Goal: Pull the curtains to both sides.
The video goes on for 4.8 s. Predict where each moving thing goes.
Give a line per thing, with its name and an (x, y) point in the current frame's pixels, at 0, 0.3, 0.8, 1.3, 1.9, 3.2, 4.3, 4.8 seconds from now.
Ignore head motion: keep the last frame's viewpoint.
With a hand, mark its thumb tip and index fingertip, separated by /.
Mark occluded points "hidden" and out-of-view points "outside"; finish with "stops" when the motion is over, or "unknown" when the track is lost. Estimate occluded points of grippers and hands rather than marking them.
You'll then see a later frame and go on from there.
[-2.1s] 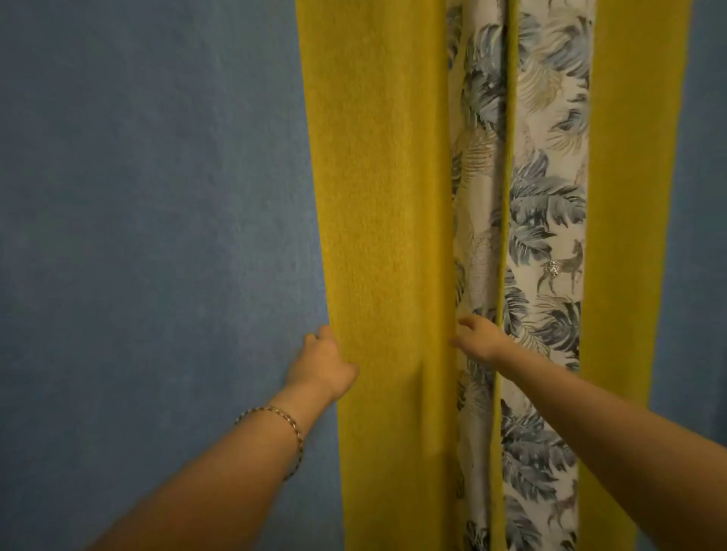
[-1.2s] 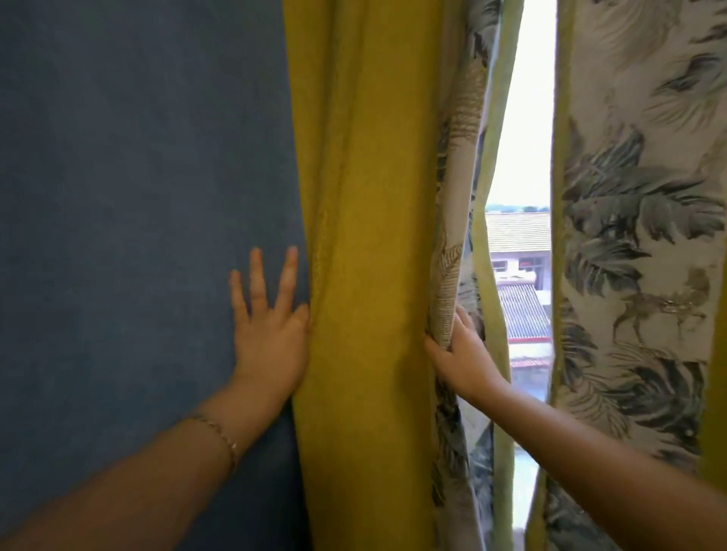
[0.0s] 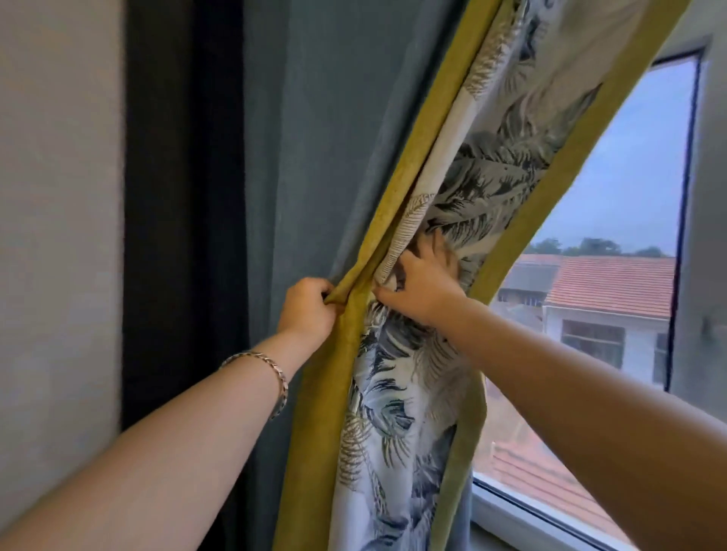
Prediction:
blue and yellow curtain with leaf print: (392, 273) (323, 231) (279, 239) (352, 274) (535, 298) (273, 218) (222, 211) (240, 243)
left hand: (340, 304)/(344, 312) (280, 276)/(279, 280) (231, 300)/(240, 305) (290, 333)/(286, 315) (402, 282)/(402, 278) (249, 181)/(247, 186) (186, 208)/(189, 220) (210, 243)/(203, 246)
right hand: (375, 289)/(393, 252) (309, 263)/(314, 260) (261, 299)/(267, 282) (331, 354)/(322, 330) (430, 384)/(445, 409) (247, 257)/(266, 217) (202, 271)/(203, 239) (227, 282)/(228, 257)

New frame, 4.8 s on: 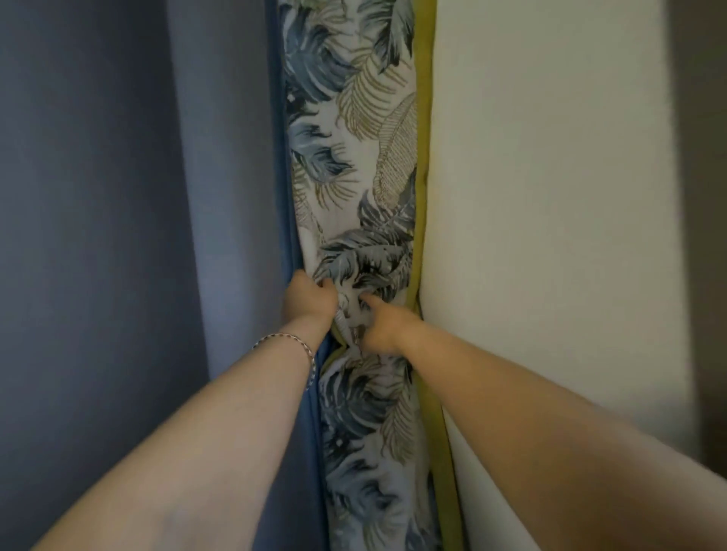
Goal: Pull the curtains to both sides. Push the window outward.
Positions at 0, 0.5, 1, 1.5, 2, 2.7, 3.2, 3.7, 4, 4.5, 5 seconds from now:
blue and yellow curtain with leaf print: (361, 273) (420, 308) hidden hidden hidden hidden hidden hidden hidden hidden hidden
left hand: (325, 277)/(321, 283) (324, 293)/(345, 349) (386, 433)/(323, 307) unknown
right hand: (359, 345)/(363, 296) (429, 362)/(418, 334) outside unknown

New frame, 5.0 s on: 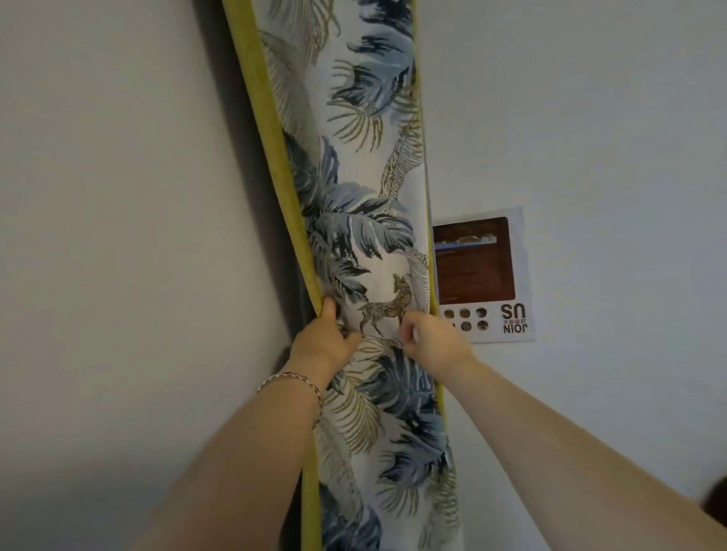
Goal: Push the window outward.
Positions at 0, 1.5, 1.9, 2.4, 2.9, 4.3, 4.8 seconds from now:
blue and yellow curtain with leaf print: (369, 273) (281, 237) (348, 230) (378, 236) (383, 256) (378, 516) (378, 516)
left hand: (360, 328)/(333, 293) (393, 105)/outside (379, 143)/(360, 100) (394, 198)/(390, 169) (393, 224)/(396, 199) outside unknown
right hand: (408, 340)/(403, 338) (370, 284)/(405, 320) (386, 236)/(395, 251) (403, 251)/(408, 256) (401, 277)/(406, 277) outside unknown

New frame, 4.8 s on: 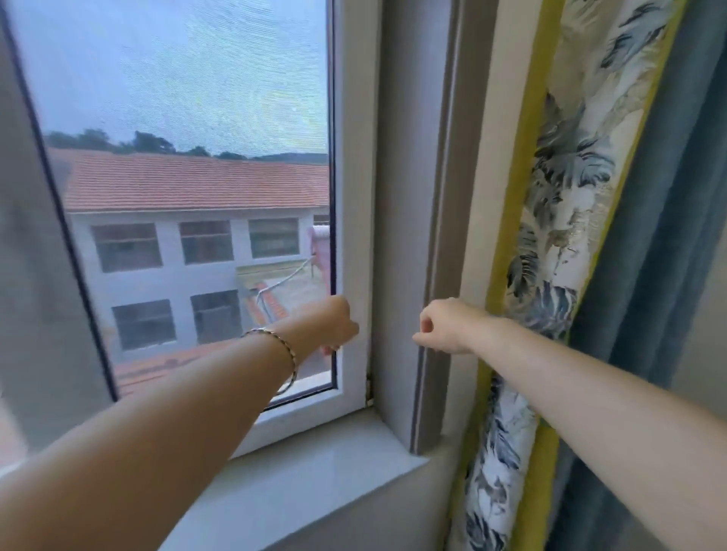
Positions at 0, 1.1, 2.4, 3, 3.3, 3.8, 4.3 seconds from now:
white-framed window sash: (204, 204) (164, 216) (406, 251) (447, 243) (466, 232) (448, 242) (448, 242)
left hand: (346, 323)/(338, 337) outside (278, 406)/(266, 436) (414, 363)/(414, 374) (444, 372)/(445, 389) (351, 387)/(339, 406) outside
right hand: (408, 334)/(424, 347) outside (624, 295)/(563, 377) (508, 430)/outside (608, 410)/outside (622, 452)/(569, 351) outside

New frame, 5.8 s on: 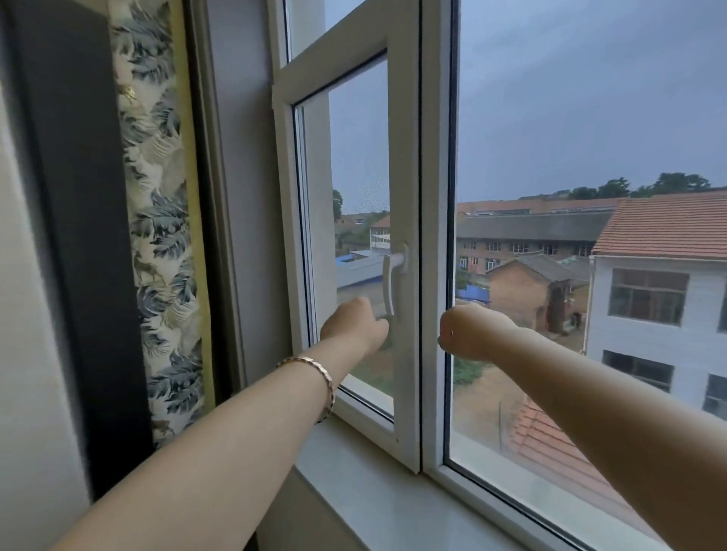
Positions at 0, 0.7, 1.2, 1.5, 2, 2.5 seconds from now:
white-framed window sash: (350, 250) (334, 235) (314, 242) (238, 255) (131, 265) (96, 255)
left hand: (374, 320)/(368, 321) (400, 252)/(393, 267) (374, 252)/(373, 260) (265, 264)/(265, 281) (121, 263)/(111, 281) (90, 259)/(55, 242)
right hand: (444, 336)/(454, 346) (439, 301)/(444, 309) (420, 335)/(427, 342) (358, 342)/(369, 352) (215, 344)/(224, 351) (157, 333)/(169, 338)

